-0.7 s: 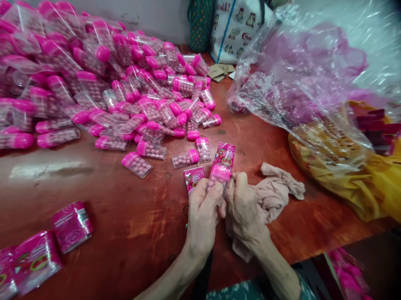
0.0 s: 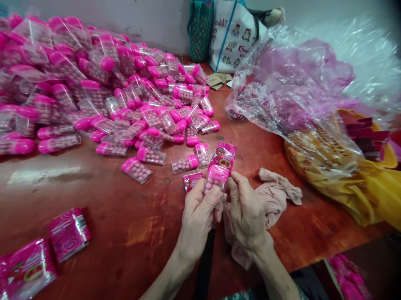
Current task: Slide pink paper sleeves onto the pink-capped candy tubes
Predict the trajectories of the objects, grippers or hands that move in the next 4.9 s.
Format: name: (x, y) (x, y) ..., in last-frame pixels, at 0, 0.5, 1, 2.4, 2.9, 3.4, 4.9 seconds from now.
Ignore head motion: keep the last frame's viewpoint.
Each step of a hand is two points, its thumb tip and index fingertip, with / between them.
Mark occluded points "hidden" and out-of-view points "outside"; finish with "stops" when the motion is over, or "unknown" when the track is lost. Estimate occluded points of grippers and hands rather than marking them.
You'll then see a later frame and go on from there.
clear candy tube with pink cap: (216, 181) (217, 180) (214, 184) (221, 187) (218, 189) (236, 209) (231, 241)
pink printed sleeve: (222, 158) (223, 158) (217, 157) (226, 161) (223, 156) (236, 178) (227, 204)
left hand: (219, 185)/(218, 199) (220, 186)/(222, 199) (219, 186)/(221, 199) (227, 193)/(227, 204) (218, 188)/(221, 187) (225, 194)/(223, 190) (241, 239)/(241, 219)
right hand: (229, 185)/(224, 172) (234, 175)/(223, 186) unknown

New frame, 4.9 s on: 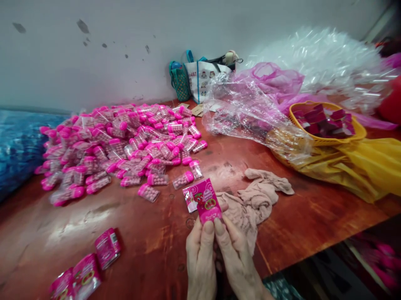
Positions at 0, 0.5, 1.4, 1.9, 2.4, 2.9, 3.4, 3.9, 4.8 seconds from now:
clear candy tube with pink cap: (212, 226) (206, 225) (198, 229) (195, 228) (200, 229) (200, 228) (200, 226) (200, 222) (201, 220)
pink printed sleeve: (206, 200) (200, 198) (191, 202) (185, 203) (194, 203) (193, 202) (196, 200) (196, 197) (203, 194)
left hand: (213, 220)/(218, 209) (201, 218)/(204, 213) (193, 217)/(195, 208) (190, 215)/(197, 211) (197, 215)/(202, 214) (201, 214)/(204, 215) (202, 211)/(205, 218) (208, 218)/(208, 215) (214, 224)/(214, 218)
right hand: (216, 228)/(212, 216) (211, 212)/(202, 233) (197, 224)/(193, 229) (198, 229)/(193, 230) (208, 224)/(196, 218) (210, 214)/(205, 218) (211, 217)/(205, 223) (211, 202)/(205, 203) (200, 204)/(199, 215)

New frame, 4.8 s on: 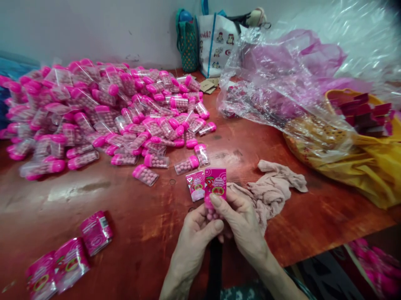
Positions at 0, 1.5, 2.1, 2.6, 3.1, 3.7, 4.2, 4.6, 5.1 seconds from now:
clear candy tube with pink cap: (212, 214) hidden (209, 216) (214, 226) (206, 222) (210, 218) (215, 218) (212, 218) (209, 210)
pink printed sleeve: (216, 185) hidden (192, 192) (198, 199) (187, 195) (195, 191) (200, 193) (204, 191) (202, 189)
left hand: (226, 220)/(225, 212) (205, 208)/(206, 197) (202, 199)/(213, 202) (214, 215)/(223, 203) (200, 206)/(206, 201) (196, 208)/(206, 200) (205, 212)/(215, 203) (207, 212)/(216, 202) (199, 206)/(202, 200)

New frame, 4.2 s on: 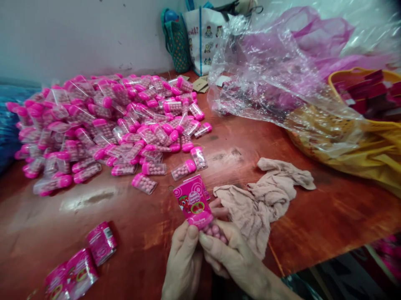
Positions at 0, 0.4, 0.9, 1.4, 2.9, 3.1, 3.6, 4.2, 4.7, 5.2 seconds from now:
clear candy tube with pink cap: (210, 228) (206, 228) (204, 219) (210, 222) (211, 241) (202, 231) (197, 249) (192, 259) (200, 226) (205, 236)
pink printed sleeve: (194, 202) (198, 199) (197, 196) (203, 199) (201, 211) (192, 207) (173, 227) (163, 241) (182, 205) (188, 210)
left hand: (199, 222)/(210, 212) (201, 222)/(211, 210) (194, 215)/(198, 208) (208, 221)/(205, 210) (201, 232)/(213, 219) (190, 229)/(204, 213) (176, 222)/(197, 223) (168, 232)/(190, 235) (186, 212)/(198, 206) (198, 227)/(211, 218)
right hand: (201, 236)/(210, 252) (205, 227)/(207, 250) (205, 217)/(207, 237) (207, 218)/(207, 236) (208, 254)/(207, 228) (197, 237)/(195, 254) (188, 257)/(188, 269) (178, 265)/(178, 273) (192, 235)/(194, 247) (193, 245)/(197, 258)

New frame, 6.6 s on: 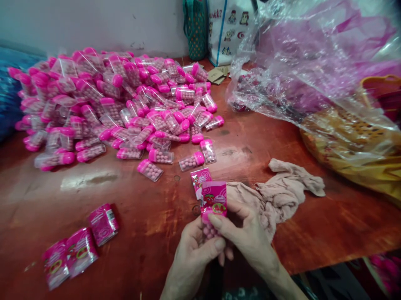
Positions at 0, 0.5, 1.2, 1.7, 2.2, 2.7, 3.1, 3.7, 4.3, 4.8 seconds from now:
clear candy tube with pink cap: (210, 227) (215, 230) (213, 228) (212, 228) (210, 227) (208, 223) (206, 216) (197, 216) (197, 223) (205, 230)
pink printed sleeve: (214, 199) (222, 205) (214, 210) (213, 212) (212, 210) (210, 204) (209, 191) (193, 191) (180, 200) (193, 206)
left hand: (226, 235)/(228, 229) (232, 239)/(228, 236) (232, 237)/(226, 234) (233, 236)/(228, 220) (229, 234)/(227, 222) (229, 237)/(225, 225) (211, 217)/(217, 215) (193, 209)/(199, 209) (193, 214)/(195, 210) (203, 221)/(212, 213)
right hand: (209, 216)/(207, 215) (206, 218)/(207, 230) (205, 224)/(197, 220) (204, 228)/(194, 217) (198, 223)/(195, 213) (202, 216)/(197, 216) (209, 209)/(204, 218) unknown

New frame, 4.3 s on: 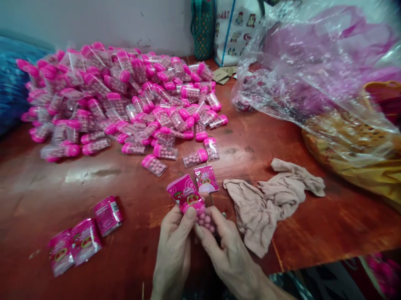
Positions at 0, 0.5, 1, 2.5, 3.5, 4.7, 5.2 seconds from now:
clear candy tube with pink cap: (201, 216) (209, 223) (204, 222) (209, 217) (209, 216) (215, 223) (201, 231)
pink printed sleeve: (185, 193) (197, 199) (190, 203) (192, 197) (192, 196) (199, 201) (179, 210)
left hand: (198, 207)/(199, 203) (208, 214)/(216, 207) (195, 214)/(199, 198) (198, 213)/(199, 200) (197, 215)/(195, 204) (208, 219)/(210, 206) (200, 217)/(206, 216)
right hand: (200, 228)/(195, 222) (204, 235)/(200, 215) (202, 233)/(198, 222) (193, 226)/(195, 226) (196, 222)/(198, 226) (201, 229)/(205, 238) (190, 244)/(188, 243)

